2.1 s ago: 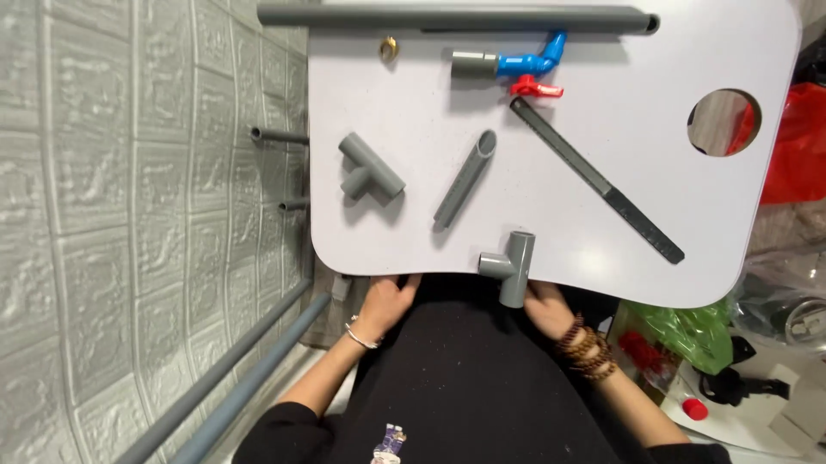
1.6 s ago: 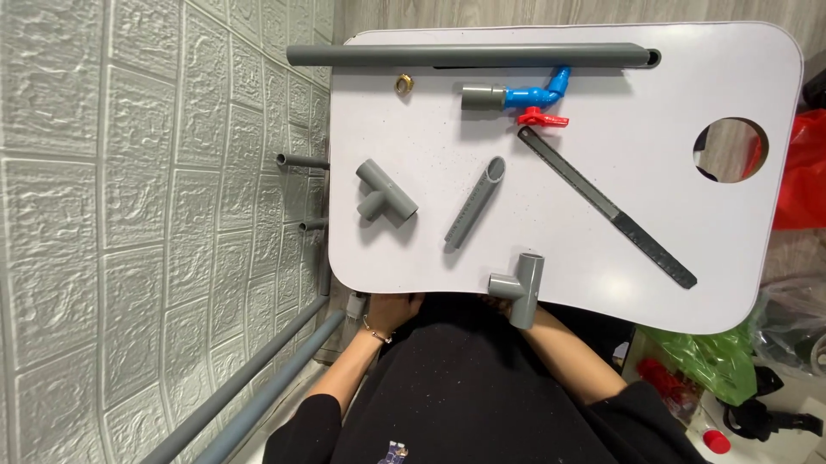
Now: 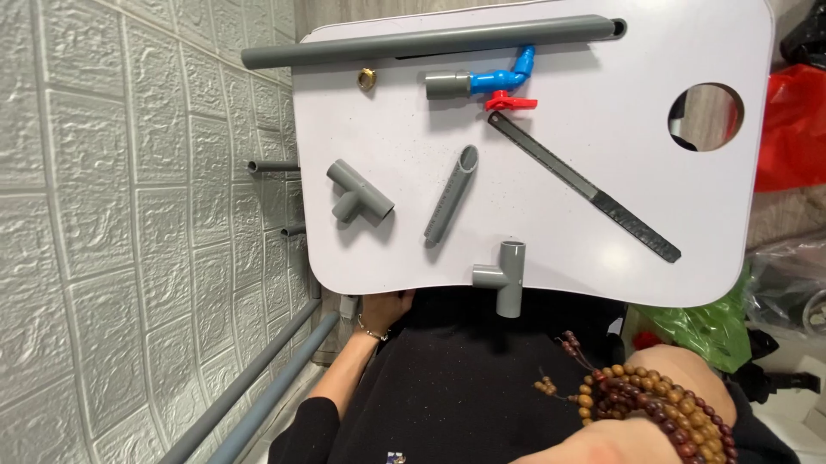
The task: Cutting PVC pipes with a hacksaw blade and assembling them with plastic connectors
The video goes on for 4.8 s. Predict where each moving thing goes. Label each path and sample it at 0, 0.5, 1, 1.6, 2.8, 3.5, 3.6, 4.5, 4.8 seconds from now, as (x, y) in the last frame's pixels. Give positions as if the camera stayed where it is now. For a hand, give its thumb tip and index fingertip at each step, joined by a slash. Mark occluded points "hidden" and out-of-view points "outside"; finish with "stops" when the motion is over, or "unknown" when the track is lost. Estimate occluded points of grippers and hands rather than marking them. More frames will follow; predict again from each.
gray PVC tee connector: (357, 192) (357, 192) (357, 192) (357, 192) (424, 227) (443, 232) (441, 234) (449, 233) (470, 231)
short angle-cut gray PVC pipe: (452, 195) (452, 195) (452, 195) (452, 195) (511, 232) (541, 232) (541, 227) (539, 205) (561, 199)
left hand: (424, 298)/(412, 287) (420, 295)/(409, 286) (425, 296)/(415, 288) (444, 317)/(443, 289) (437, 242)/(423, 210) (465, 244)/(447, 218) (468, 254)/(447, 221) (462, 243)/(457, 202) (466, 215)/(479, 207)

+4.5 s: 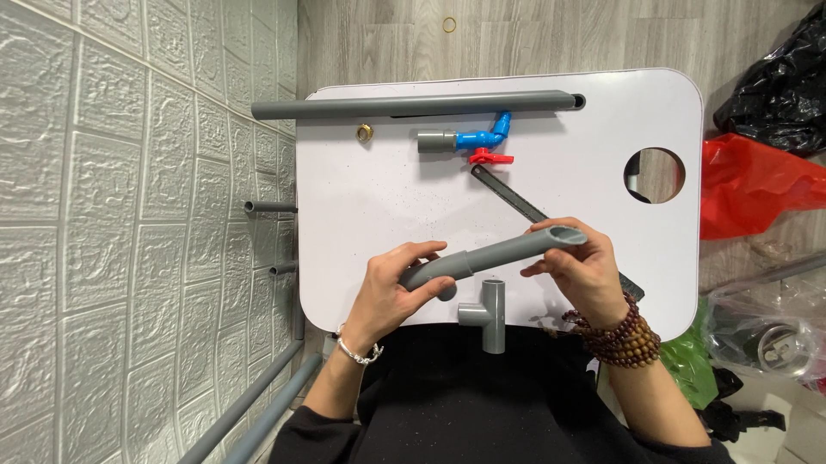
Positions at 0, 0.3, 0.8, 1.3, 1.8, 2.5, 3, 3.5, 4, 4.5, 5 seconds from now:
gray PVC tee connector: (439, 272) (459, 271) (462, 263) (477, 264) (467, 270) (494, 255) (484, 243) (478, 272) (456, 276) (423, 246) (417, 255)
short angle-cut gray PVC pipe: (519, 247) (539, 243) (539, 242) (559, 242) (548, 239) (574, 223) (566, 212) (563, 246) (547, 267) (504, 287) (497, 279)
left hand: (452, 280)/(447, 243) (456, 255)/(467, 248) (473, 254)/(474, 247) (475, 261)/(488, 245) (426, 242)/(472, 234) (484, 280)/(493, 258) (464, 267)/(470, 246) (468, 287)/(475, 272) (463, 296)/(464, 261) (367, 230)/(400, 207) (362, 236)/(391, 230)
right hand: (546, 252)/(535, 227) (563, 233)/(541, 226) (554, 237)/(536, 231) (561, 245)/(541, 231) (549, 247)/(521, 242) (579, 228)/(547, 226) (595, 221)/(556, 207) (594, 256)/(559, 248) (568, 287)/(539, 260) (514, 327)/(518, 295) (505, 307)/(505, 275)

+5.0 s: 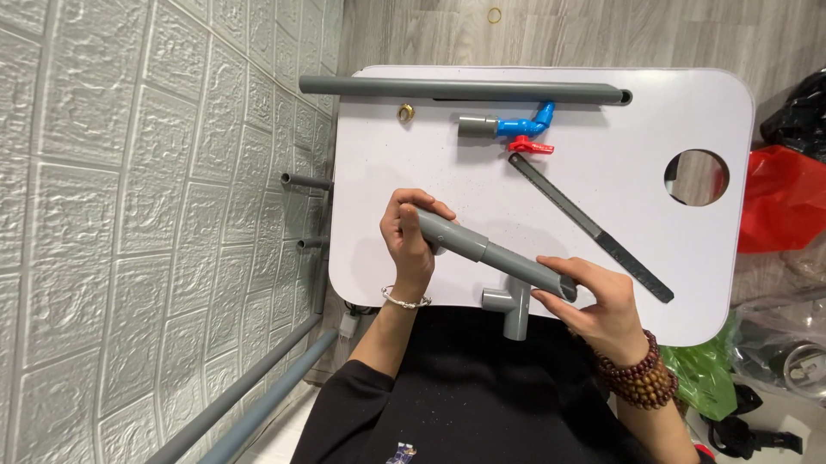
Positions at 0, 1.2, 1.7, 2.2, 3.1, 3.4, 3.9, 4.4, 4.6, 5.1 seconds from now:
gray PVC tee connector: (449, 235) (463, 242) (420, 212) (447, 232) (449, 249) (393, 229) (368, 238) (389, 226) (402, 237) (392, 241)
short angle-cut gray PVC pipe: (524, 268) (505, 280) (459, 283) (517, 288) (517, 282) (470, 227) (432, 259) (464, 211) (482, 230) (442, 310)
long gray PVC pipe: (462, 89) (462, 89) (462, 89) (462, 89) (462, 89) (462, 89) (464, 83) (697, 39) (751, 105) (659, 105)
left hand: (403, 206)/(429, 205) (450, 205)/(465, 228) (398, 165)/(419, 187) (411, 188)/(435, 205) (453, 240)/(446, 232) (373, 214)/(375, 212) (345, 219)/(353, 216) (375, 219)/(368, 214) (392, 236)/(384, 224) (374, 197)/(384, 203)
right hand: (535, 291)/(539, 258) (494, 299)/(484, 263) (521, 377)/(527, 264) (504, 342)/(525, 257) (514, 298)/(507, 274) (548, 152)/(545, 133) (510, 91)/(506, 81) (676, 96)/(656, 81) (719, 135)/(688, 145) (636, 185)/(649, 169)

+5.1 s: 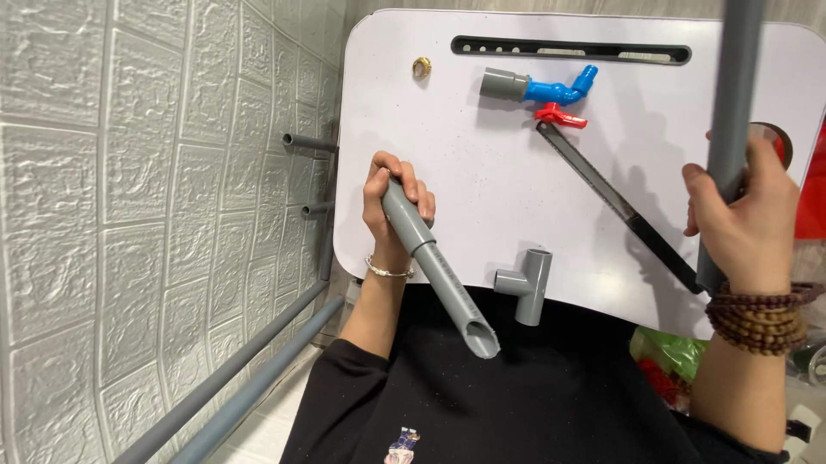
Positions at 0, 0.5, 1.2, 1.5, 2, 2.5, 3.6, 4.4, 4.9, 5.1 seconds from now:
gray PVC tee connector: (405, 219) (420, 210) (492, 243) (518, 267) (524, 266) (503, 255) (490, 233) (513, 260) (458, 226) (454, 232)
short angle-cut gray PVC pipe: (456, 296) (504, 250) (593, 238) (616, 244) (619, 244) (567, 217) (518, 173) (536, 177) (441, 139) (446, 148)
long gray PVC pipe: (737, 71) (650, 117) (647, 142) stops
left hand: (386, 170)/(397, 176) (382, 171)/(396, 185) (498, 255)/(487, 223) (545, 301)/(537, 242) (545, 289)/(532, 261) (531, 271)/(523, 254) (515, 234)/(509, 222) (491, 219)/(542, 238) (449, 204)/(470, 193) (457, 214)/(468, 200)
right hand: (689, 167)/(708, 149) (653, 193)/(691, 162) (681, 218)/(660, 173) (644, 217)/(618, 238) (633, 212)/(625, 246) (590, 217)/(572, 177) (555, 246)/(551, 235) (598, 246)/(569, 237) (531, 302)/(553, 245) (524, 292)/(545, 237)

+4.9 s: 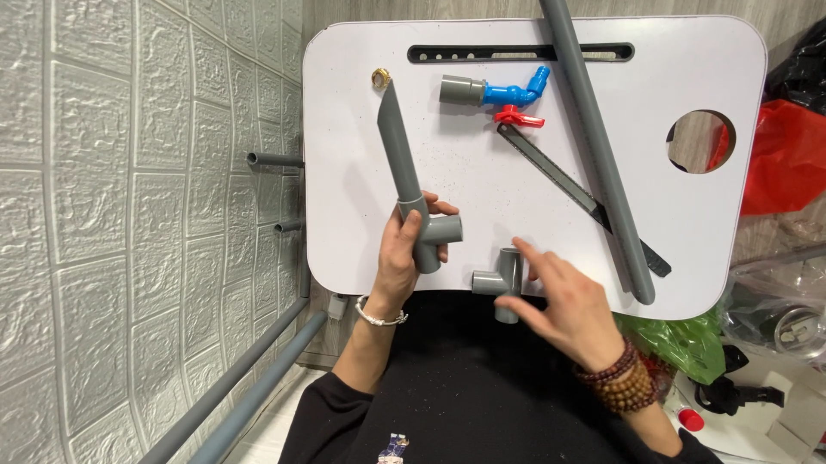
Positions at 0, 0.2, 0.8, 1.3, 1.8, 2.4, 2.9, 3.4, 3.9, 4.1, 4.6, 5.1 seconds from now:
gray PVC tee connector: (425, 232) (421, 238) (435, 246) (437, 250) (386, 234) (407, 221) (400, 234) (439, 226) (440, 221) (427, 221) (443, 223) (459, 225)
short angle-cut gray PVC pipe: (399, 148) (406, 157) (437, 165) (444, 169) (365, 145) (365, 138) (401, 145) (445, 146) (444, 142) (429, 138) (461, 147) (473, 151)
long gray PVC pipe: (595, 139) (595, 139) (589, 122) (750, 177) (656, 206) (590, 245) (646, 211) (636, 217) (639, 244) (632, 265) (632, 286) (642, 281)
gray PVC tee connector: (506, 284) (508, 273) (529, 230) stops
left hand: (413, 212)/(434, 199) (422, 221)/(432, 206) (432, 218)/(448, 211) (424, 221)/(451, 212) (363, 207)/(394, 195) (388, 212)/(401, 180) (408, 219)/(415, 190) (445, 222)/(438, 186) (443, 216)/(434, 175) (429, 214)/(422, 176) (448, 222)/(429, 178) (456, 225)/(444, 190)
right hand: (503, 300)/(518, 243) (496, 291)/(511, 235) (608, 222)/(631, 192) (666, 243)/(687, 181) (678, 267)/(706, 252) (608, 278)/(624, 250) (653, 244)/(683, 225) (644, 249)/(668, 230) (657, 275)/(675, 251) (644, 290)/(656, 264) (657, 312)/(672, 288) (667, 309)/(685, 287)

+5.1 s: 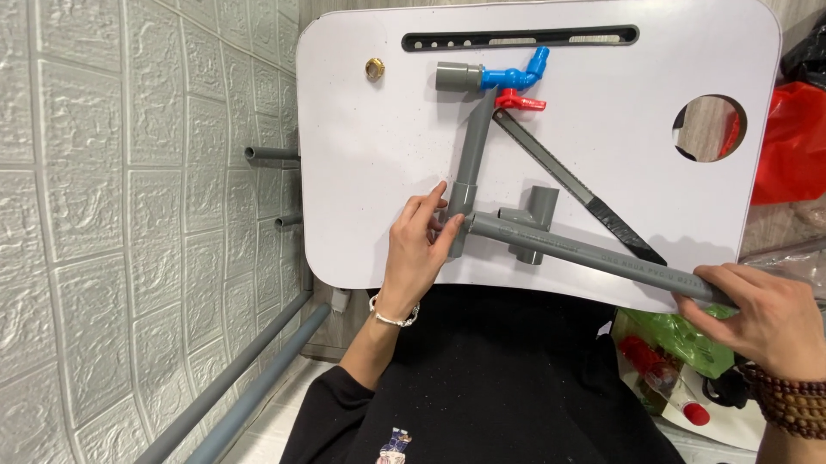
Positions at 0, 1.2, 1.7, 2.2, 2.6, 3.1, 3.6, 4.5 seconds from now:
gray PVC tee connector: (461, 219) (463, 209) (464, 208) (464, 208) (464, 208) (464, 208) (465, 217) (355, 195)
short angle-cut gray PVC pipe: (475, 142) (473, 133) (474, 133) (474, 133) (474, 133) (474, 133) (475, 136) (337, 118)
long gray PVC pipe: (652, 275) (650, 251) (649, 252) (648, 251) (649, 250) (654, 242) (762, 219) (643, 186)
gray PVC tee connector: (534, 222) (534, 222) (534, 222) (534, 222) (534, 222) (534, 222) (537, 224) (418, 175)
left hand: (458, 219)/(446, 183) (479, 239)/(473, 197) (499, 241)/(494, 204) (465, 233)/(461, 202) (495, 242)/(490, 205) (505, 257)/(497, 212) (566, 255)/(549, 190) (435, 178)/(406, 138)
right hand: (678, 303)/(697, 280) (676, 280)/(694, 249) (674, 277)/(690, 247) (674, 272)/(691, 246) (676, 274)/(694, 248) (700, 246)/(716, 234) (783, 241)/(811, 222) (661, 205)/(673, 177)

